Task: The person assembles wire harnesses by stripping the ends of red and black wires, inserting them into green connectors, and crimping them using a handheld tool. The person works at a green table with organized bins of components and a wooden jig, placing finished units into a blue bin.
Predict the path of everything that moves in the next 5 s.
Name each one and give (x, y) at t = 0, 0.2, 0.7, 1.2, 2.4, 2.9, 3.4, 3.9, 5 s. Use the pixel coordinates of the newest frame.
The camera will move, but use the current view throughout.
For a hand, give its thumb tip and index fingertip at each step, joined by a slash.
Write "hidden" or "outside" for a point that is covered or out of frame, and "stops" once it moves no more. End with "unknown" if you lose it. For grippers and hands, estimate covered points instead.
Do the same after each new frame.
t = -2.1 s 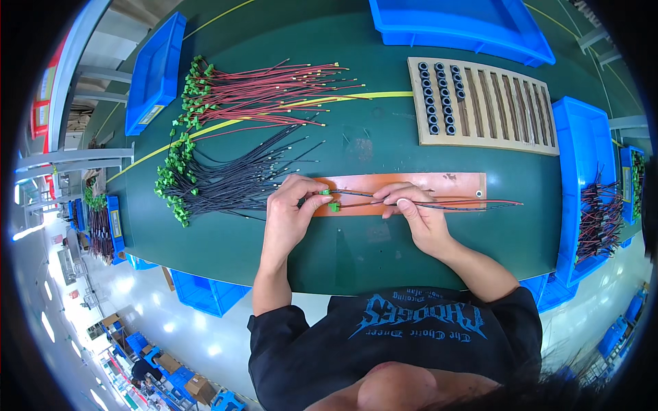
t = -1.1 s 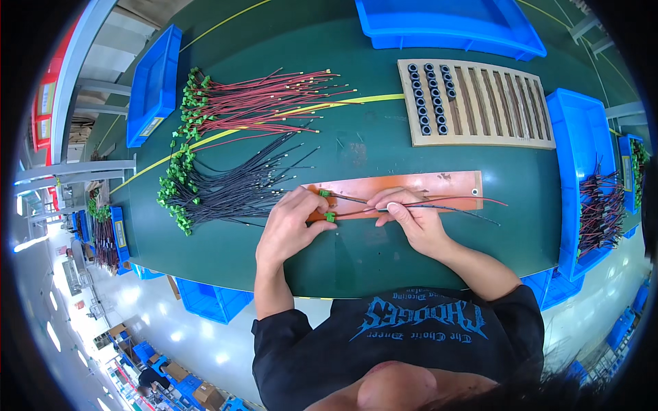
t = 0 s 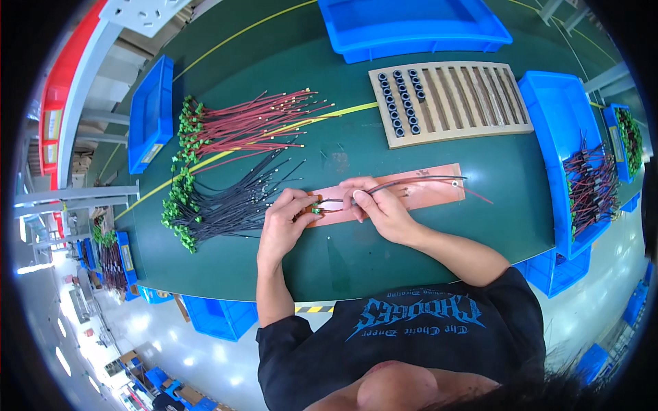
red and black wire harness with green connectors and ferrite ring: (360, 195) (360, 194) (355, 182) (351, 184) (379, 175) (393, 180) (392, 180) (392, 183) (381, 187)
left hand: (316, 217)/(316, 198) (317, 211)/(326, 192) (281, 156)/(286, 131) (343, 173)/(342, 162) (369, 180)/(366, 175) (382, 188)/(380, 187) (376, 189)/(376, 185) (383, 189)/(379, 188) (386, 196)/(377, 178)
right hand: (356, 194)/(343, 190) (350, 193)/(346, 199) (349, 184)/(352, 198) (352, 195)/(348, 192) (394, 176)/(389, 168) (400, 173)/(407, 166) (402, 173)/(410, 169) (401, 181)/(406, 172) (417, 159)/(415, 159)

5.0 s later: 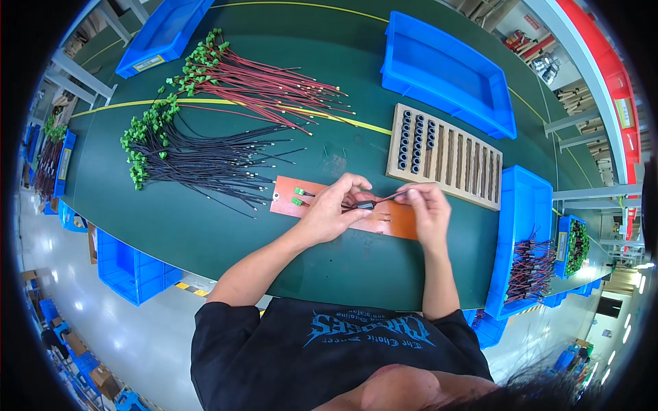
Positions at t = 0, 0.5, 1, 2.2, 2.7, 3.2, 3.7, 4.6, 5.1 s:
red and black wire harness with green connectors and ferrite ring: (365, 204) (385, 209) (380, 208) (376, 210) (382, 206) (382, 205) (383, 205) (364, 215) (362, 216)
left hand: (367, 214)/(366, 195) (381, 210)/(384, 208) (371, 207)/(375, 205) (378, 207)/(380, 205) (377, 205)/(377, 205) (377, 207)/(375, 207) (378, 206)/(377, 206) (351, 215)/(359, 209) (360, 232)/(364, 214)
right hand: (406, 194)/(404, 193) (403, 208)/(401, 201) (397, 205)/(392, 201) (390, 207)/(388, 201) (400, 201)/(389, 195) (399, 200)/(387, 194) (399, 200)/(386, 196) (390, 214)/(396, 221) (389, 217)/(398, 218)

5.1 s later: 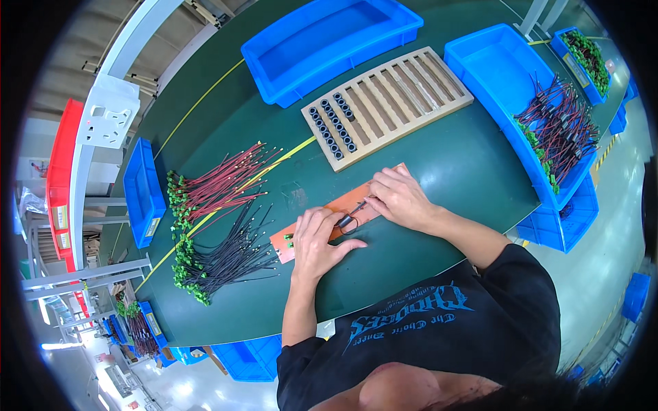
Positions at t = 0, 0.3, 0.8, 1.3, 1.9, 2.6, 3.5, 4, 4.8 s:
red and black wire harness with green connectors and ferrite ring: (344, 220) (344, 215) (344, 214) (353, 207) (352, 207) (351, 208) (338, 239) (380, 227) (376, 228)
left hand: (354, 232)/(342, 218) (347, 222)/(337, 215) (347, 219)/(334, 205) (363, 202)/(357, 186) (380, 198)/(372, 201) (358, 195)/(358, 192) (337, 249)/(343, 231) (369, 223)/(390, 218) (363, 221)/(382, 218)
right hand: (370, 200)/(377, 195) (374, 197)/(380, 194) (381, 190)/(389, 188) (391, 185)/(401, 185) (381, 189)/(390, 189) (384, 182)/(394, 183) (362, 188)/(363, 195) (371, 175)/(371, 183) (363, 187)/(356, 197)

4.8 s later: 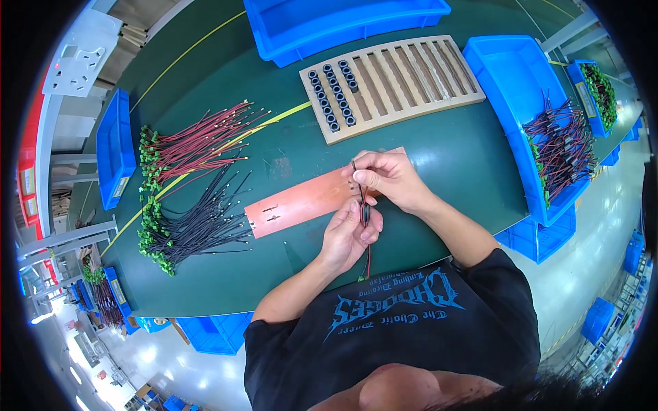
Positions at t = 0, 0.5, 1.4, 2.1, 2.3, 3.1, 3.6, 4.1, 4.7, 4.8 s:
red and black wire harness with green connectors and ferrite ring: (365, 212) (369, 215) (372, 210) (373, 205) (371, 200) (385, 208) (386, 213) (381, 198) (404, 177) (409, 172)
left hand: (352, 202)/(372, 201) (359, 208)/(379, 209) (375, 216)/(384, 209) (378, 210)/(388, 202) (375, 207)/(388, 201) (388, 217)/(395, 218) (389, 225)/(387, 220) (380, 213)/(386, 216) (393, 229)/(396, 227) (393, 230)/(396, 228)
right hand: (359, 166)/(348, 175) (358, 162)/(356, 177) (369, 156)/(357, 167) (376, 161)/(369, 171) (383, 152)/(373, 166) (391, 153)/(384, 173) (391, 151)/(383, 173) (380, 175)/(378, 186) (417, 121)/(406, 144) (424, 115)/(413, 136)

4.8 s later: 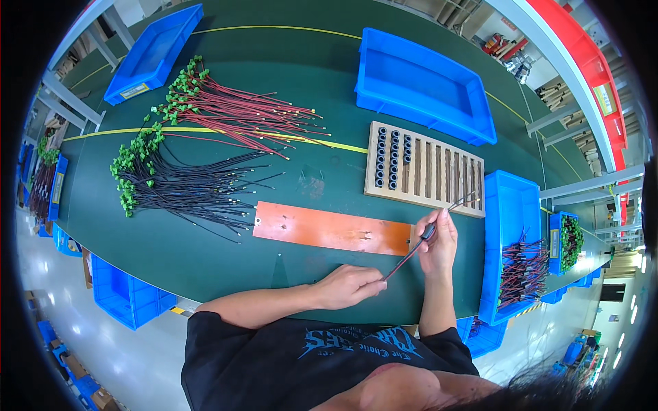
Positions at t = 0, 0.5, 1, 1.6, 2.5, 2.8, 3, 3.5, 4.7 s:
red and black wire harness with green connectors and ferrite ring: (416, 247) (426, 228) (562, 254) (527, 258) hidden hidden hidden hidden hidden
red and black wire pair with green connectors: hidden hidden hidden hidden hidden hidden (207, 129) (182, 172) (331, 234)
black ferrite ring: (407, 158) (407, 158) (407, 158) (407, 158) (409, 161) (416, 158) (421, 160) (419, 161) (387, 243)
left hand: (382, 286)/(381, 286) (371, 275)/(379, 257) (367, 274)/(374, 252) (371, 277)/(379, 267) (356, 265)/(364, 260) (219, 145)/(225, 140) (195, 135)/(202, 130) (176, 171)/(178, 166) (350, 226)/(350, 230)
right hand: (448, 211)/(432, 221) (449, 216)/(446, 204) (567, 250)/(572, 243) (540, 255)/(541, 259) (406, 161)/(416, 160) (410, 158)/(417, 155) (413, 158)/(418, 156) (411, 158)/(417, 156) (382, 238)/(366, 229)

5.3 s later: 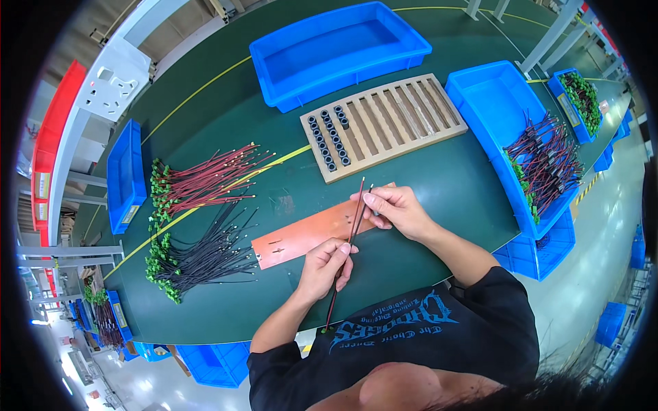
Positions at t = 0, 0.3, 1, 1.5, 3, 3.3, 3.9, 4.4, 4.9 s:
red and black wire pair with green connectors: (347, 251) (348, 253) (352, 249) (355, 253) (331, 222) stops
black ferrite ring: (373, 203) (372, 203) (374, 186) (376, 190) (309, 232) stops
left hand: (344, 246)/(354, 252) (346, 251)/(355, 257) (349, 254)/(356, 259) (351, 257)/(357, 264) (271, 258)/(270, 246) (269, 253)/(266, 240) (272, 249)/(262, 231) (278, 263)/(271, 252) (270, 260)/(264, 247)
right hand: (367, 196)/(353, 201) (368, 197)/(355, 203) (384, 177)/(378, 178) (383, 181)/(368, 178) (316, 227)/(306, 224) (316, 232)/(305, 227) stops

